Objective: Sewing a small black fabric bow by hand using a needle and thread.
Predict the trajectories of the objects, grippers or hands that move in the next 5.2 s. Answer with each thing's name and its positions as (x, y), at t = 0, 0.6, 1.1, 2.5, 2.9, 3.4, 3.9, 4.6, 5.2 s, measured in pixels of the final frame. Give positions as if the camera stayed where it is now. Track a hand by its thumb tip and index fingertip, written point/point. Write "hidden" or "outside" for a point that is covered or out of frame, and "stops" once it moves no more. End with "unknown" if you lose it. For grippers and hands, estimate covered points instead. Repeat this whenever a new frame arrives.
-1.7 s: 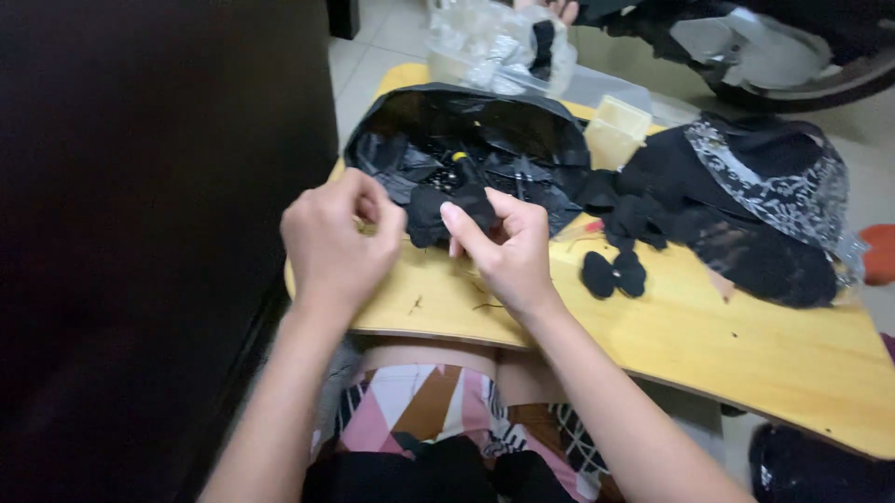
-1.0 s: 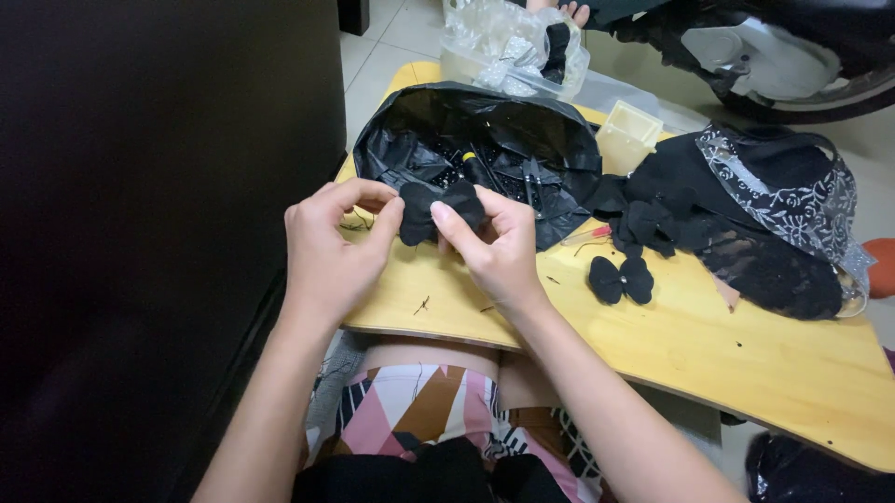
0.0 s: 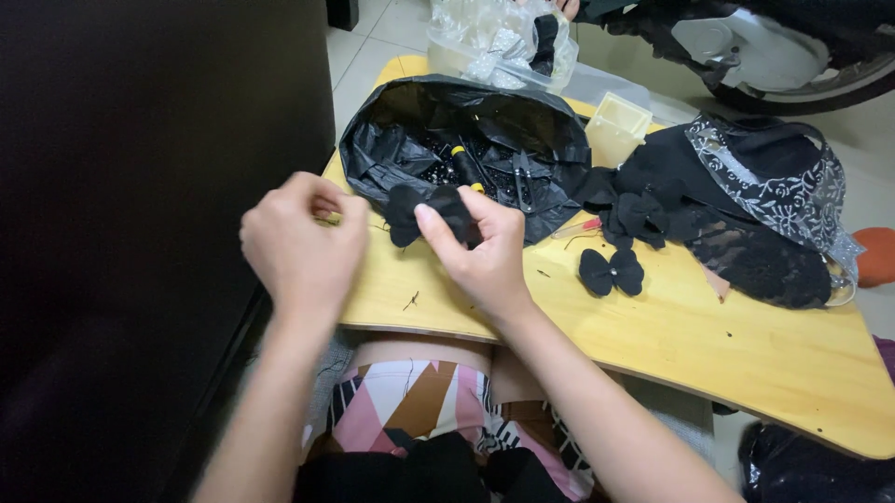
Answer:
black fabric bow: (427, 215) (422, 217) (426, 214) (403, 252) (388, 257) (387, 256) (391, 254) (382, 253) (367, 252)
left hand: (340, 203)/(338, 211) (376, 202)/(379, 205) (380, 201)/(383, 203) (397, 222)/(405, 213) (383, 232)/(392, 232) (385, 229)/(391, 234) (384, 235)/(391, 238) (381, 236)/(390, 237) (359, 224)/(373, 216)
right hand: (427, 207)/(431, 232) (422, 210)/(428, 237) (427, 210)/(430, 236) (408, 207)/(405, 208) (404, 213)/(404, 219) (399, 214)/(398, 219) (429, 200)/(427, 212) (398, 220)/(402, 229) (408, 218)/(411, 232)

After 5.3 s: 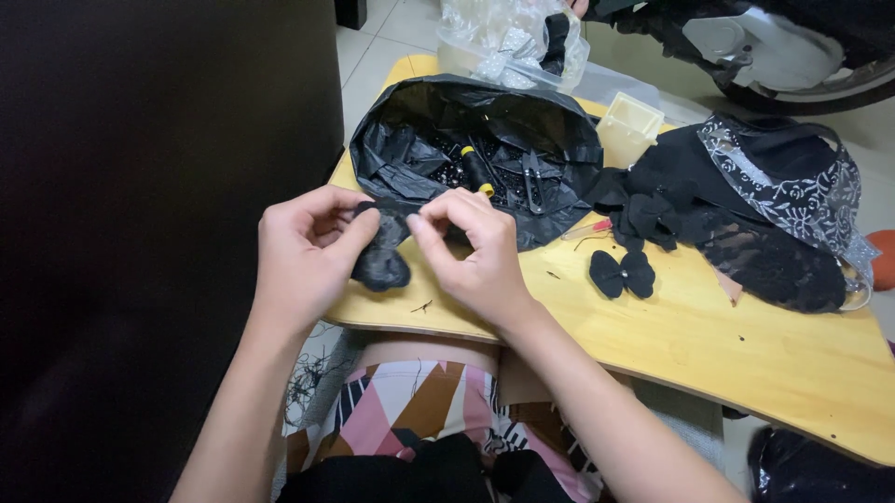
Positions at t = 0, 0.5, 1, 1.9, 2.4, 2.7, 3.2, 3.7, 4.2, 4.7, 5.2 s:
black fabric bow: (380, 246) (381, 241) (413, 246) (413, 251) (414, 251) (411, 253) (426, 259) (429, 264) (430, 262) (414, 250) (388, 240)
left hand: (369, 217)/(378, 208) (357, 201)/(367, 205) (366, 203)/(373, 221) (349, 200)/(364, 205) (346, 194)/(363, 214) (401, 216)/(404, 223) (389, 213)/(398, 218) (393, 232)/(399, 236) (361, 216)/(372, 244) (401, 219)/(407, 215) (391, 223)/(387, 210)
right hand: (413, 218)/(420, 235) (453, 208)/(434, 209) (427, 212)/(422, 233) (429, 213)/(422, 235) (429, 215)/(423, 237) (426, 219)/(420, 242) (431, 219)/(429, 248) (431, 221)/(433, 252) (431, 217)/(431, 249) (433, 211)/(423, 239) (443, 193)/(432, 214)

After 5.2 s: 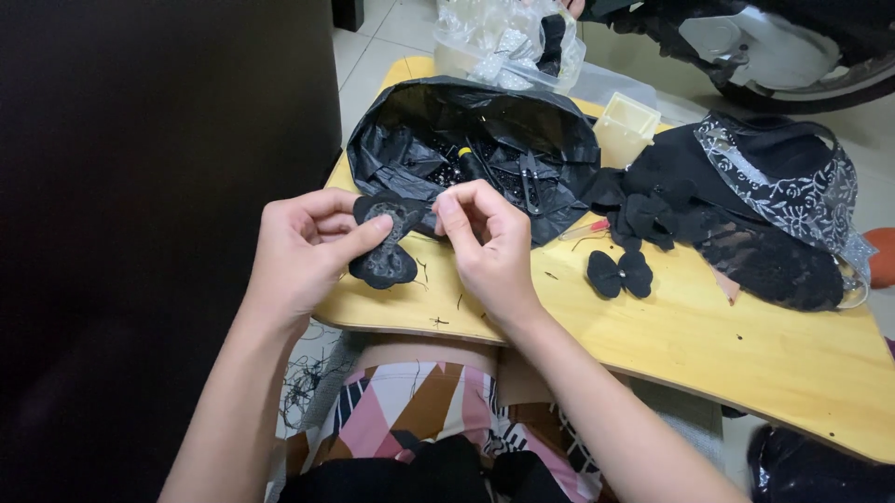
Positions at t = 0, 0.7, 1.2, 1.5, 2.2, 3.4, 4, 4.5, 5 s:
black fabric bow: (386, 242) (393, 246) (385, 245) (379, 245) (363, 245) (397, 247) (399, 251) (397, 256) (398, 260)
left hand: (389, 225)/(385, 212) (396, 231)/(389, 215) (385, 230)/(380, 215) (394, 229)/(389, 214) (384, 221)/(376, 231) (391, 220)/(392, 219) (398, 227)/(398, 222) (401, 233)/(398, 229) (408, 241)/(398, 225)
right hand: (441, 195)/(430, 215) (434, 226)/(418, 227) (422, 217)/(417, 200) (421, 217)/(411, 230) (424, 227)/(424, 240) (417, 234)/(415, 248) (431, 218)/(416, 238) (434, 216)/(418, 231) (416, 218)/(417, 239)

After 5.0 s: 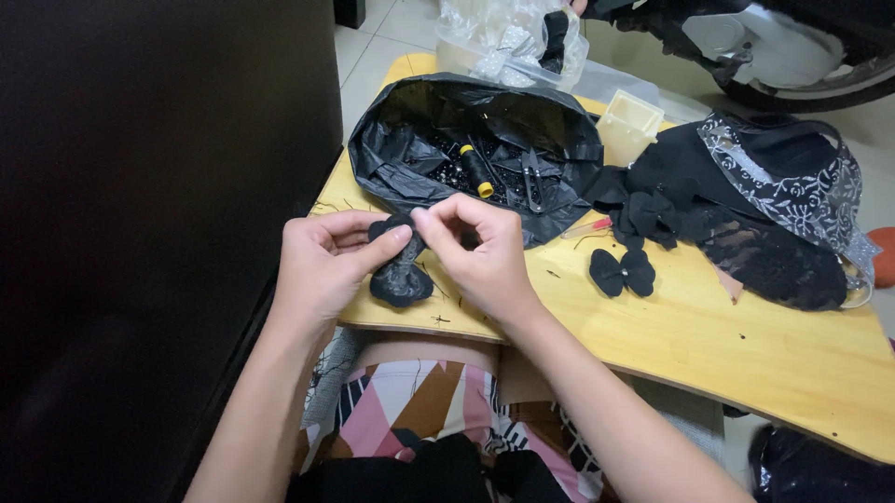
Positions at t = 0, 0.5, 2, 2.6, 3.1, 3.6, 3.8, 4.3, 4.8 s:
left hand: (410, 239)/(399, 223) (397, 222)/(392, 205) (377, 218)/(383, 216) (359, 204)/(385, 217) (402, 235)/(398, 225) (400, 234)/(396, 226) (399, 235)/(394, 226) (391, 232)/(392, 222) (383, 227)/(390, 222)
right hand: (418, 216)/(419, 237) (416, 213)/(412, 209) (431, 206)/(422, 234) (433, 204)/(425, 237) (452, 191)/(436, 219) (455, 192)/(439, 220) (451, 194)/(437, 220) (433, 225)/(426, 227) (436, 223)/(427, 226)

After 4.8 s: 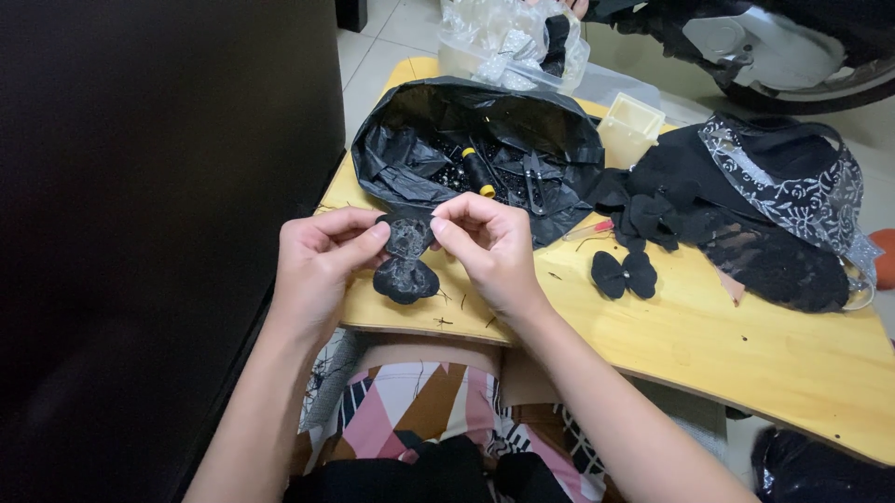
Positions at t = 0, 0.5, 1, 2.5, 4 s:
black fabric bow: (406, 257) (407, 250) (408, 249) (375, 241) (368, 230)
left hand: (386, 228)/(392, 224) (399, 240)/(387, 232) (399, 240)/(388, 230) (399, 246)/(400, 233) (387, 227)/(383, 221)

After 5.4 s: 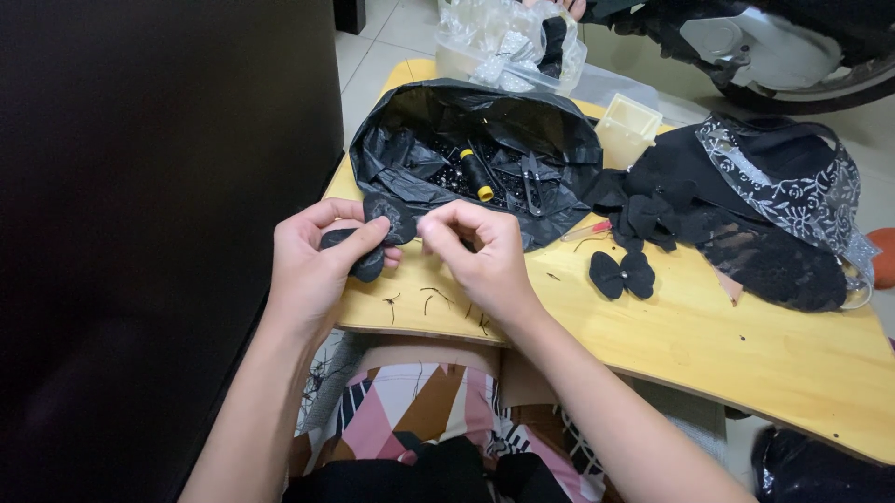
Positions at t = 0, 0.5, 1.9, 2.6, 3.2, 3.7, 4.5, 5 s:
black fabric bow: (368, 236) (369, 237) (376, 247) (375, 249) (381, 257) (382, 257) (370, 240) (365, 232)
left hand: (382, 222)/(377, 220) (383, 224)/(378, 223) (396, 242)/(390, 229) (399, 243)/(397, 227) (404, 254)/(403, 236) (406, 258)/(403, 238) (391, 235)/(386, 219) (378, 219)/(373, 203)
right hand: (429, 225)/(418, 237) (437, 223)/(422, 230) (414, 232)/(416, 232) (427, 225)/(420, 226) (418, 230)/(421, 228) (429, 224)/(416, 232) (443, 212)/(431, 217) (427, 231)/(423, 204)

